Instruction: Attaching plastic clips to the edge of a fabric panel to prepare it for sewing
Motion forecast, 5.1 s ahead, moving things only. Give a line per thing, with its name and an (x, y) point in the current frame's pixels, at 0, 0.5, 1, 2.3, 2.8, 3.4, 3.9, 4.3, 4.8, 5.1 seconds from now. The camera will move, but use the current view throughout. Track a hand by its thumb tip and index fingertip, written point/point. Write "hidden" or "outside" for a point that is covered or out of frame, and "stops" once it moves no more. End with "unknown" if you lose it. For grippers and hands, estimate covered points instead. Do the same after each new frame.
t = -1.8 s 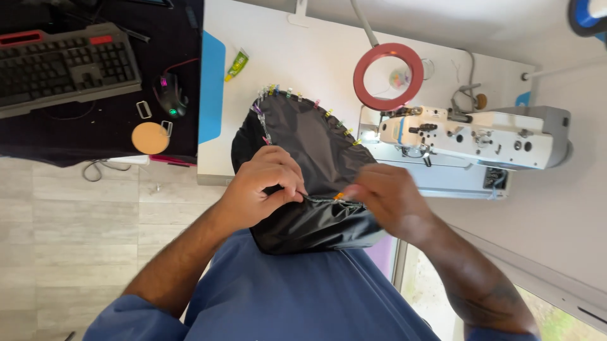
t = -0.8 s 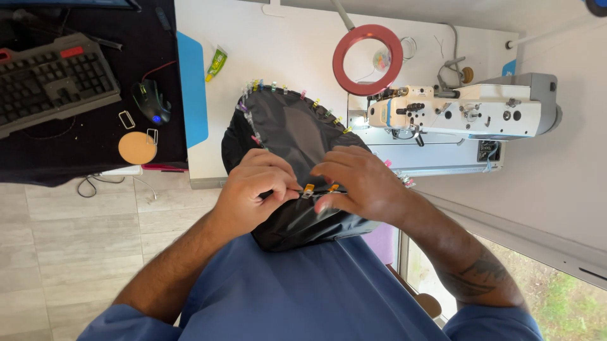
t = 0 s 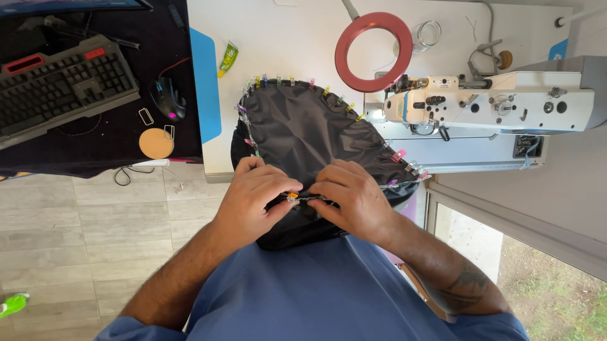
black fabric panel edged with clips: (311, 153) (311, 153) (305, 151) (300, 153) (297, 156) (299, 159) (308, 161) (303, 157) (289, 131) (290, 131)
clear jar of clips: (417, 39) (417, 39) (417, 39) (417, 39) (417, 39) (417, 39) (419, 43) (425, 31) (519, 106) (346, 216)
orange plastic clip: (292, 196) (288, 194) (298, 193) (304, 198) (303, 197) (235, 188) stops
left hand: (292, 192)/(299, 187) (293, 197)/(292, 183) (288, 196)/(287, 183) (279, 195)/(275, 203) (280, 202)/(270, 201) (265, 200)/(268, 198) (265, 204)/(266, 210) (249, 199)/(251, 206) (220, 179)/(226, 175) (278, 185)/(292, 181)
right hand: (309, 195)/(311, 193) (284, 204)/(288, 192) (293, 192)/(295, 195) (294, 201)/(296, 201) (285, 201)/(288, 194) (356, 175)/(358, 174) (420, 41)/(431, 33) (424, 40)/(441, 16) (529, 118)/(582, 98) (338, 239)/(329, 194)

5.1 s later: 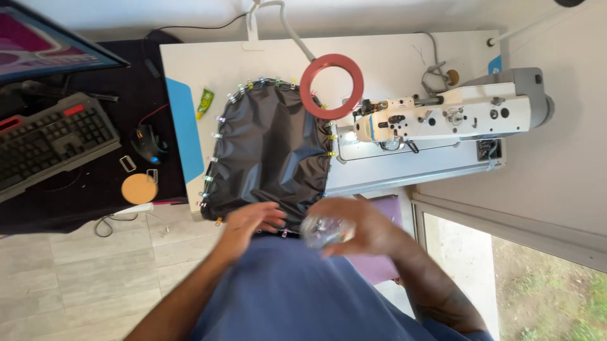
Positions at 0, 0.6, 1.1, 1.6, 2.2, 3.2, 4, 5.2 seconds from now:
clear jar of clips: (327, 230) (341, 230) (354, 235) (411, 148) stops
left hand: (263, 212)/(277, 206) (295, 215)/(308, 233) (317, 227)/(321, 239) (304, 231)/(311, 229) (310, 222)/(316, 206) (310, 226)/(315, 196) (280, 226)/(290, 217) (207, 212)/(214, 226)
right hand: (322, 253)/(309, 212) (288, 253)/(292, 249) (352, 258)/(361, 223) (405, 150)/(425, 141) (368, 188)/(368, 190) (337, 192)/(340, 192) (276, 226)/(278, 219) (211, 206)/(201, 198)

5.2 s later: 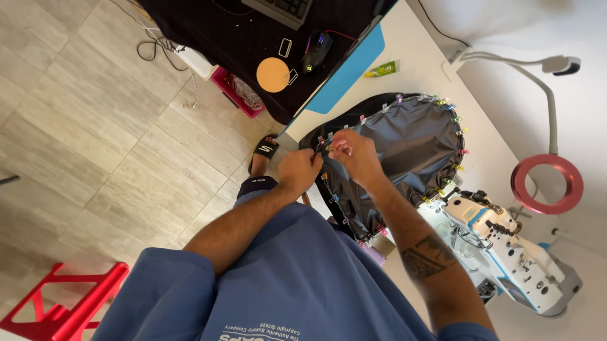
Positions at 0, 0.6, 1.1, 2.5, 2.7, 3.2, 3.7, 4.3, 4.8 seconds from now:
left hand: (318, 152)/(310, 168) (316, 153)/(309, 168) (319, 155)/(310, 168) (386, 158)/(387, 154) (401, 197)/(411, 193) (406, 218)/(410, 206) (400, 219)/(407, 207) (397, 217)/(403, 208) (441, 282)/(447, 271)
right hand: (332, 154)/(332, 141) (316, 140)/(325, 149) (330, 154)/(336, 137) (434, 219)/(435, 218) (424, 216)/(421, 215) (419, 214)/(415, 213) (409, 207)/(406, 209) (409, 204)/(407, 207) (428, 243)/(421, 230)

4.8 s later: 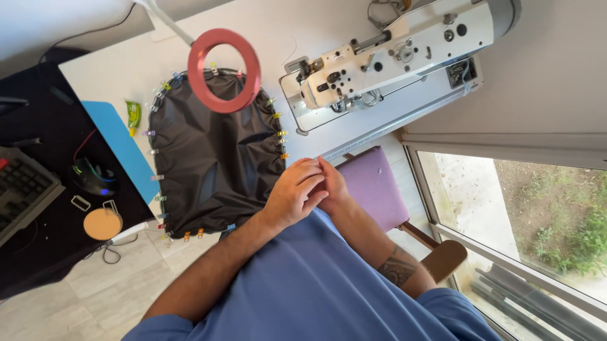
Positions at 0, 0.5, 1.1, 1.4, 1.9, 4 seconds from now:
clear jar of clips: (370, 99) (370, 99) (370, 99) (368, 101) (388, 138) hidden
left hand: (331, 191)/(325, 176) (269, 211)/(269, 204) (251, 225)/(249, 218) (252, 235)/(251, 228) (251, 270)/(250, 263) outside
right hand: (316, 156)/(299, 157) (405, 97)/(401, 90) (390, 106)/(399, 93) (351, 112)/(382, 92) (370, 148)/(404, 132) (295, 267)/(291, 257)

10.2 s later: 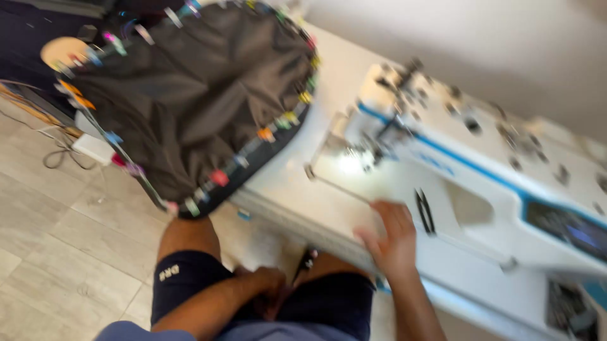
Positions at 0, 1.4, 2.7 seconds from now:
left hand: (284, 304)/(281, 284) (299, 299)/(302, 294) (365, 254)/(365, 243)
right hand: (356, 229)/(371, 207) (326, 245)/(356, 185) (379, 171)/(383, 176)

